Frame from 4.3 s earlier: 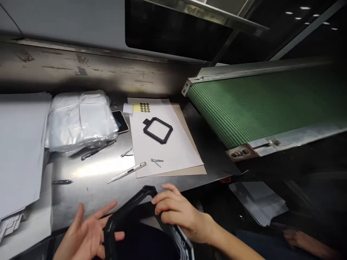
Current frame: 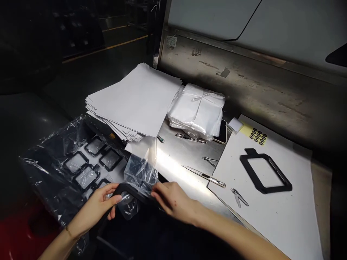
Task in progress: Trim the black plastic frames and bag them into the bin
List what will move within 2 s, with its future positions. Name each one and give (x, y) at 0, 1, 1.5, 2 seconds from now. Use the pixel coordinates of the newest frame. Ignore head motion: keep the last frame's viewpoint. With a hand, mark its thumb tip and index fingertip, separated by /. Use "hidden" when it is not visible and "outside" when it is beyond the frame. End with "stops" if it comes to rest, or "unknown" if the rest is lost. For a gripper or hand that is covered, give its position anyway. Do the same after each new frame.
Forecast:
black plastic frame: (127, 206) (105, 213) (116, 203) (124, 195)
clear plastic bag: (139, 177) (123, 196) (116, 187) (129, 194)
right hand: (154, 192)/(153, 197) (114, 207)/(113, 209) (83, 232)/(81, 240) (122, 175)/(124, 176)

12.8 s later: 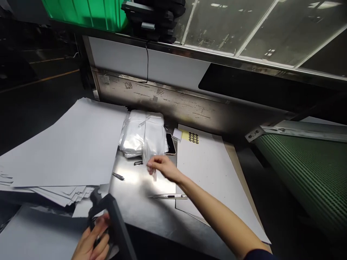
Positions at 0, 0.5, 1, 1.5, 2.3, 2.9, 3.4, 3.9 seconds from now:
black plastic frame: (111, 231) (125, 259) outside outside outside outside outside outside
clear plastic bag: (152, 153) (125, 243) outside outside outside outside outside outside
left hand: (109, 216)/(115, 215) (102, 252)/(97, 259) outside outside outside outside (112, 254)/outside outside
right hand: (146, 164)/(147, 170) (149, 209)/(151, 216) (93, 238)/(95, 249) outside outside outside outside outside

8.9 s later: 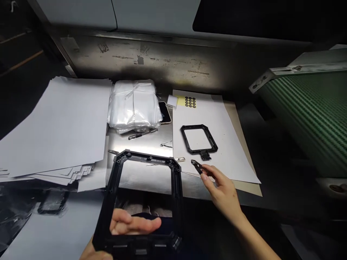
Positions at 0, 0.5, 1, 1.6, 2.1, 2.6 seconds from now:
black plastic frame: hidden hidden (132, 197) (135, 187) stops
metal nail clipper: (197, 167) (199, 167) (205, 164) stops
silver utility knife: (175, 160) (175, 160) (175, 160) (154, 154) (144, 160) (143, 160)
right hand: (203, 175)/(200, 169) (202, 172)/(196, 168) (201, 167)/(201, 160) (161, 160)/(158, 159) (150, 165)/(144, 164) (148, 165)/(141, 163)

